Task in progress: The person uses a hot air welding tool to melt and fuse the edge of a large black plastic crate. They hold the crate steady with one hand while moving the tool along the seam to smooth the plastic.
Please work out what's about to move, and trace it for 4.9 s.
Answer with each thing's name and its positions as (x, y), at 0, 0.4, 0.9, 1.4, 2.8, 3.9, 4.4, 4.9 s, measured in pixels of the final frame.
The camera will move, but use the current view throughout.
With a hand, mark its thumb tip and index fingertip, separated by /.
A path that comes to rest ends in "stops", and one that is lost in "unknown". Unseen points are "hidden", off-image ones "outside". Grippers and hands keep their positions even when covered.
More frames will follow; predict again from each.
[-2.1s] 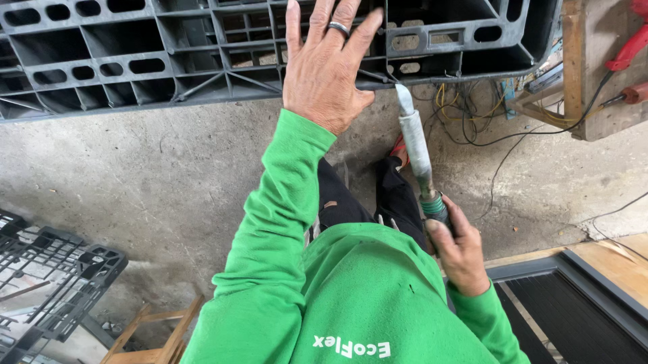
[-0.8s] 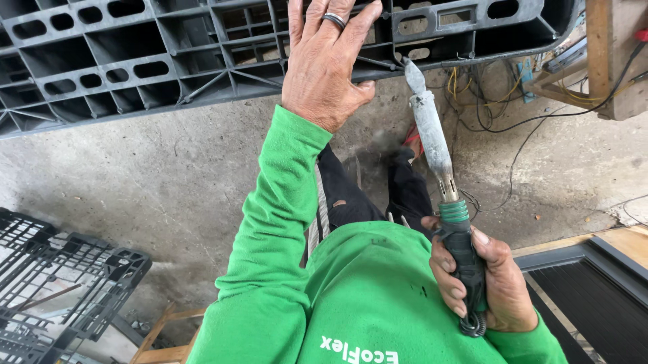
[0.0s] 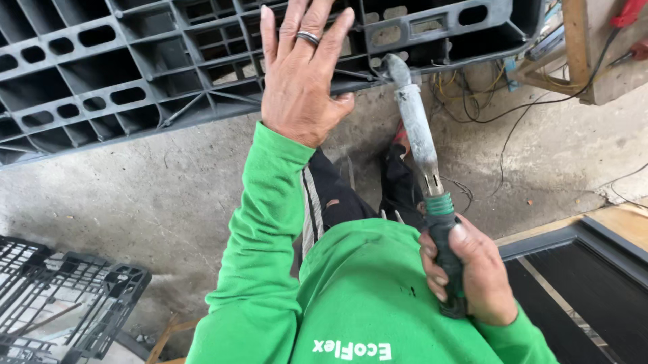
metal welding iron with green and black handle: (430, 178) (447, 179) (442, 181) (440, 183) (449, 182) (409, 169) (410, 158) (406, 147)
left hand: (352, 91)/(353, 9) (389, 106)/(389, 72) (394, 108)/(396, 83) (393, 108)/(397, 83) (385, 101)/(396, 81) (379, 133)/(397, 111) (376, 154)/(409, 120) (377, 150)/(407, 114)
right hand: (457, 231)/(429, 229) (454, 247)/(477, 209) (447, 245)/(471, 209) (442, 246)/(471, 205) (449, 243)/(473, 205) (397, 202)/(412, 185) (391, 191)/(412, 182) (387, 181)/(408, 172)

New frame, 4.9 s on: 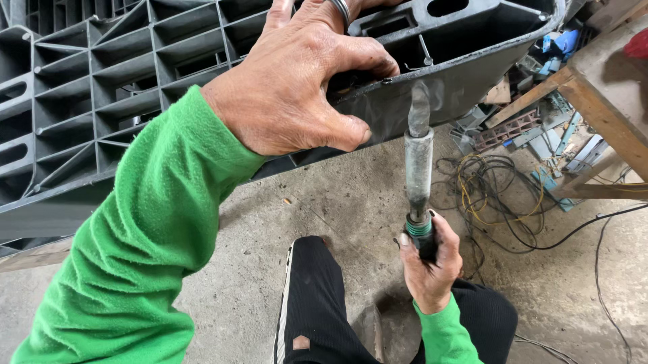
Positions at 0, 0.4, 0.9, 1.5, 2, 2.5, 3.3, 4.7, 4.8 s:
metal welding iron with green and black handle: (418, 182) (412, 183) (418, 183) (421, 191) (417, 191) (402, 184) (401, 185) (408, 191) (407, 191)
left hand: (347, 135)/(381, 78) (358, 144)/(392, 89) (357, 136)/(386, 81) (360, 132)/(389, 78) (358, 138)/(383, 80) (357, 137)/(387, 72) (357, 135)/(389, 72) (354, 128)/(386, 66) (359, 128)/(390, 63)
right hand: (404, 236)/(431, 217) (397, 230)/(422, 202) (399, 231)/(425, 204) (401, 243)/(423, 220) (398, 243)/(419, 219) (380, 234)/(402, 208) (376, 240)/(397, 212) (387, 263)/(401, 235) (385, 262)/(400, 234)

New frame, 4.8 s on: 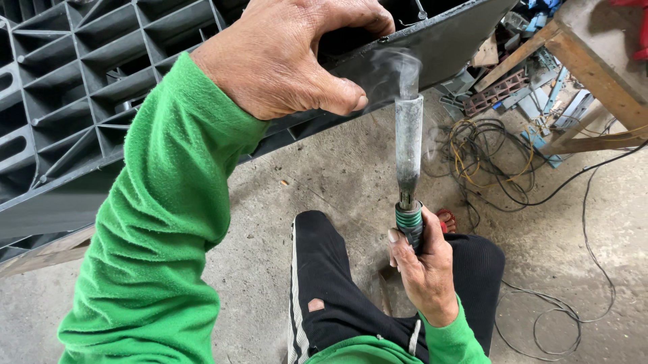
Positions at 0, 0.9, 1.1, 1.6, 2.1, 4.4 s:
left hand: (359, 98)/(388, 23) (358, 103)/(388, 30) (364, 102)/(396, 27) (361, 99)/(391, 28) (361, 100)/(392, 28) (349, 34)/(394, 2)
right hand: (391, 236)/(404, 207) (384, 229)/(400, 201) (387, 228)/(401, 202) (393, 235)/(407, 207) (384, 233)/(396, 208) (381, 224)/(389, 202)

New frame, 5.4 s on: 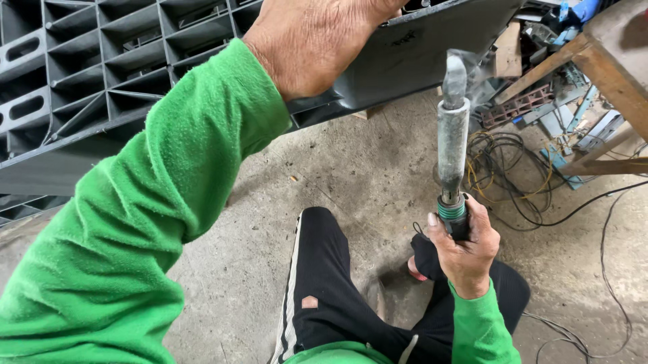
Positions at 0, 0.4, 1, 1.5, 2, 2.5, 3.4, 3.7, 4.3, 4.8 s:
metal welding iron with green and black handle: (451, 162) (434, 162) (446, 142) (457, 134) (454, 145) (457, 140) (469, 129) (465, 129) (457, 143) (448, 147)
right hand: (433, 215)/(458, 194) (433, 204)/(459, 179) (445, 181)/(473, 153) (460, 171)/(492, 139) (456, 183)/(484, 157) (459, 179)/(488, 154) (472, 164)/(501, 137) (469, 169)/(497, 141) (458, 183)/(486, 157) (449, 187)/(475, 158)

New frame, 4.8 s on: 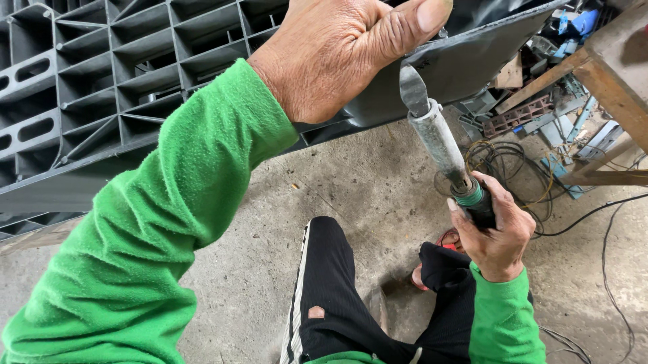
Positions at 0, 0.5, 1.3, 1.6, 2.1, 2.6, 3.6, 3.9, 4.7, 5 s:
metal welding iron with green and black handle: (451, 162) (450, 158) (440, 168) (439, 167) (435, 167) (436, 172) (445, 158) (445, 153) (457, 150) (467, 158)
left hand: (415, 26)/(359, 73) (432, 27)/(362, 84) (447, 32)/(397, 74) (467, 19)/(415, 65) (458, 1)/(424, 41) outside/(440, 32) (340, 109)/(325, 52) (334, 146)/(315, 120) (377, 99)/(362, 89) (348, 93)/(349, 97)
right hand: (452, 201)/(478, 173) (450, 197)/(476, 170) (437, 211)/(467, 183) (434, 211)/(464, 184) (429, 212)/(456, 185) (430, 214)/(457, 189) (452, 202)/(475, 172) (453, 199)/(471, 169) (455, 200)/(472, 170) (461, 206)/(482, 181)

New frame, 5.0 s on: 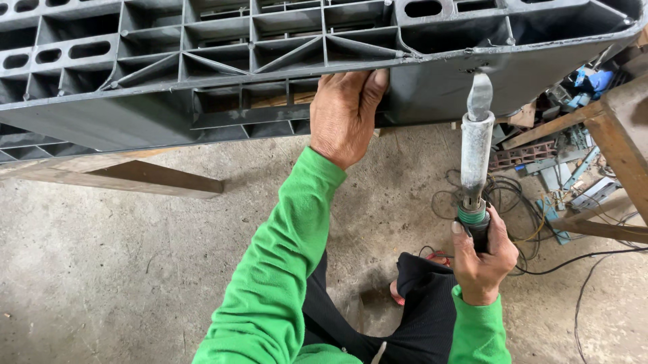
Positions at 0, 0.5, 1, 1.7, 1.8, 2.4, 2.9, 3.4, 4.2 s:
metal welding iron with green and black handle: (474, 175) (458, 176) (463, 171) (471, 182) (469, 196) (469, 189) (469, 190) (462, 197) (465, 198)
left hand: (385, 79)/(378, 90) (428, 130)/(365, 64) (426, 135)/(367, 77) (390, 125)/(371, 90) (387, 136)/(370, 106) (415, 127)/(396, 81) (414, 125)/(379, 69) (412, 126)/(377, 65) (401, 132)/(374, 67)
right hand: (459, 221)/(484, 200) (455, 223)/(480, 199) (464, 214)/(489, 189) (475, 222)/(507, 196) (470, 230)/(503, 205) (467, 229)/(498, 203) (472, 224)/(502, 197) (463, 234)/(489, 210) (464, 235)/(492, 212)

